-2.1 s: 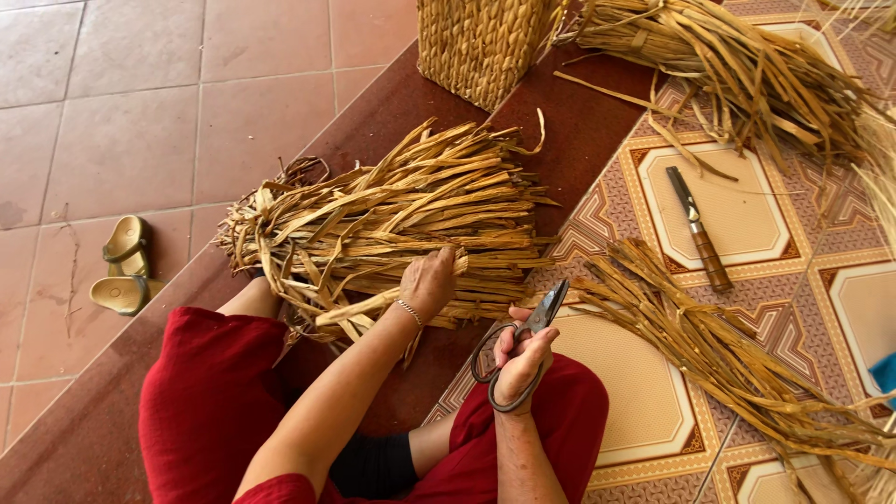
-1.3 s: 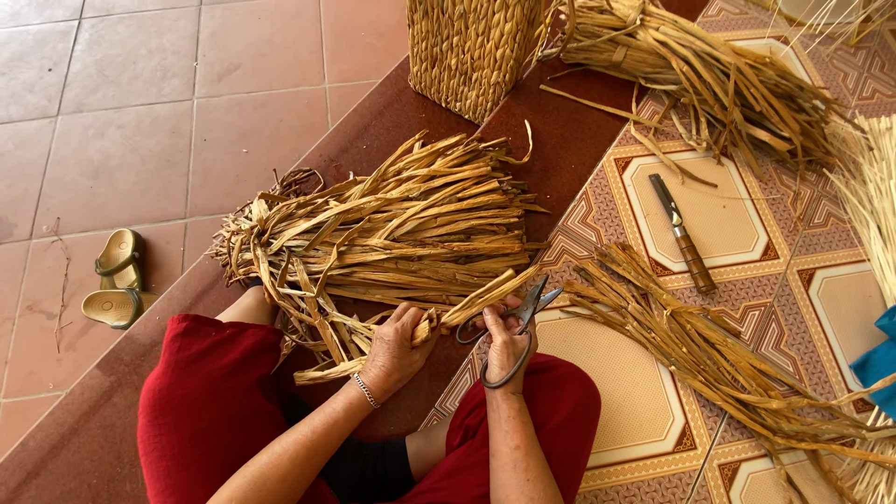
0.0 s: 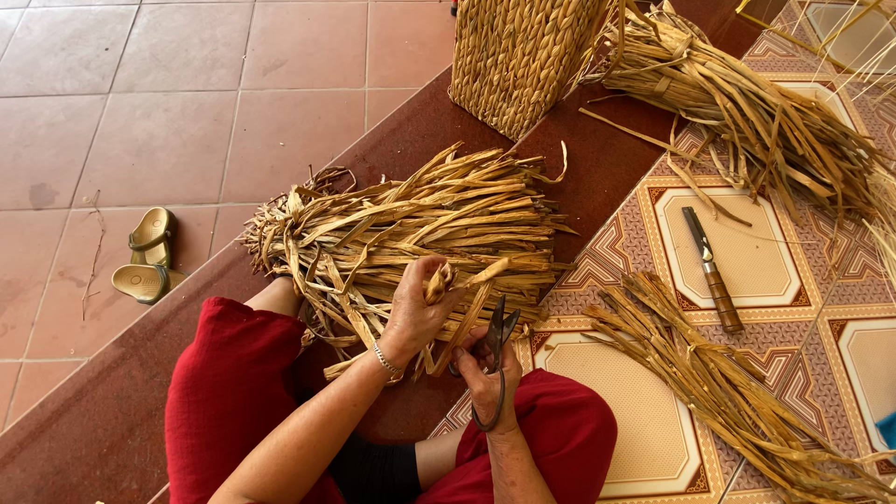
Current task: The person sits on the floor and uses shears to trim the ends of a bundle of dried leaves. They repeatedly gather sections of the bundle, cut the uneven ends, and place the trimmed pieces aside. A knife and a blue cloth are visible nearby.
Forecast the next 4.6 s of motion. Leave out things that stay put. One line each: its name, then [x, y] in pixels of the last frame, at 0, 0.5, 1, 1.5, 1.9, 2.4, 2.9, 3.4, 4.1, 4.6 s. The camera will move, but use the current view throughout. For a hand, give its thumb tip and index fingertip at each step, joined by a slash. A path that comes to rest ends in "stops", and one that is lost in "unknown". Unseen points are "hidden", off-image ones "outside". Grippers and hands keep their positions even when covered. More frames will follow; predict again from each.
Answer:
dark metal shears: [493, 357] [481, 360] [473, 360] [474, 362] [531, 352] [548, 350] [549, 346] [512, 350] [469, 357] [466, 358]
handful of long dried leaves: [399, 316] [398, 329] [394, 336] [400, 340] [411, 327] [417, 315] [414, 319] [395, 342] [393, 337] [387, 338]
left hand: [465, 291]/[451, 272] [463, 311]/[465, 307] [461, 321]/[463, 319] [465, 329]/[466, 329] [479, 308]/[473, 302] [493, 306]/[486, 298] [479, 309]/[471, 300] [463, 335]/[451, 324] [458, 314]/[455, 320] [451, 317]/[452, 321]
right hand: [460, 353]/[470, 337] [463, 352]/[459, 330] [469, 352]/[461, 331] [474, 354]/[468, 332] [567, 346]/[521, 330] [594, 339]/[548, 322] [578, 333]/[540, 321] [512, 325]/[499, 319] [455, 345]/[467, 325] [454, 343]/[457, 339]

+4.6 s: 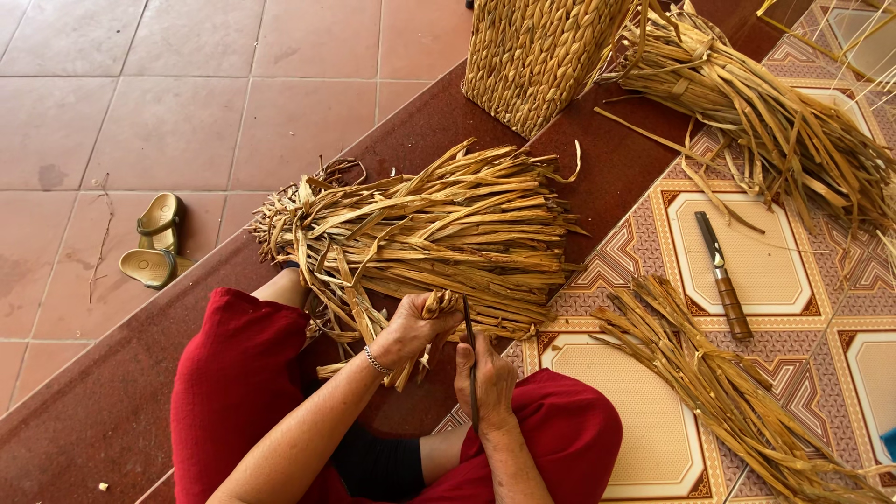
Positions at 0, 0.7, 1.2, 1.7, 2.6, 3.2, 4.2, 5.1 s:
dark metal shears: [472, 358] [482, 314] [474, 314] [473, 326] stops
handful of long dried leaves: [395, 336] [398, 348] [437, 341] [504, 314] [567, 320] [625, 233] [616, 220] [391, 310]
left hand: [460, 317]/[461, 321] [501, 405]/[503, 376] [558, 444]/[575, 409] [443, 348]/[425, 324] [525, 350]/[527, 347] [347, 315]/[332, 294] [392, 209]/[378, 157] [442, 185]/[436, 186]
right hand: [463, 343]/[465, 339] [468, 329]/[492, 297] [513, 345]/[495, 330] [573, 322]/[552, 324] [663, 318]/[635, 317] [722, 173]/[680, 197] [775, 302]/[732, 267] [372, 392]/[364, 377]

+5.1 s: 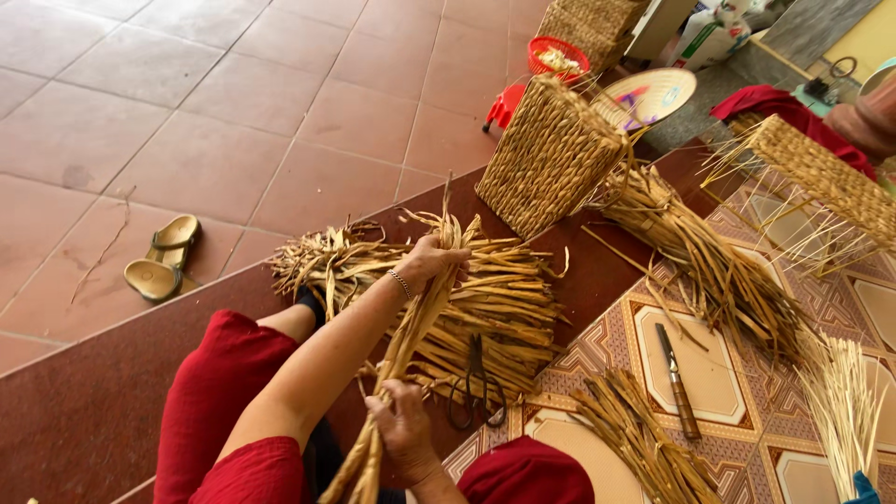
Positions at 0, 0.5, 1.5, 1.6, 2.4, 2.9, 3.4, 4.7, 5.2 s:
dark metal shears: [476, 384] [476, 384] [479, 381] [471, 378] [491, 373] [499, 374] [459, 388] [452, 388] [447, 389]
handful of long dried leaves: [406, 343] [404, 308] [372, 331] [373, 335] [366, 341] [365, 339] [361, 327] stops
left hand: [471, 250]/[463, 250] [468, 275]/[474, 279] [409, 324]/[410, 337] [410, 328]/[409, 343] [397, 341]/[402, 348] [394, 338]/[403, 341] [385, 320]/[387, 335] [383, 322]/[379, 338] [378, 322]/[375, 337]
right hand: [370, 417]/[370, 399] [373, 419]/[368, 399] [485, 377]/[464, 356] [471, 371]/[459, 350] [487, 367]/[481, 347] [505, 366]/[484, 361] [483, 371]/[444, 374] [473, 367]/[434, 375] [467, 367]/[429, 377]

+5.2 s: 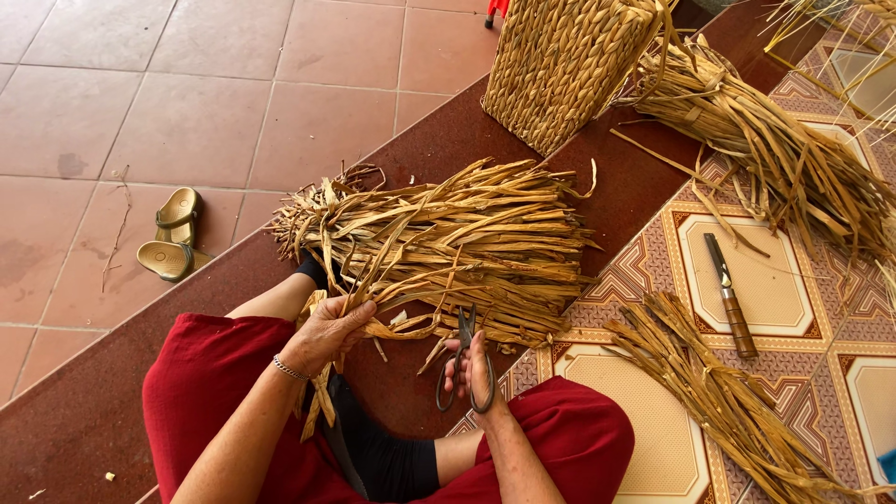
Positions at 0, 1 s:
dark metal shears: [466, 358] [471, 329]
right hand: [484, 334]/[448, 344] [463, 303]/[450, 311]

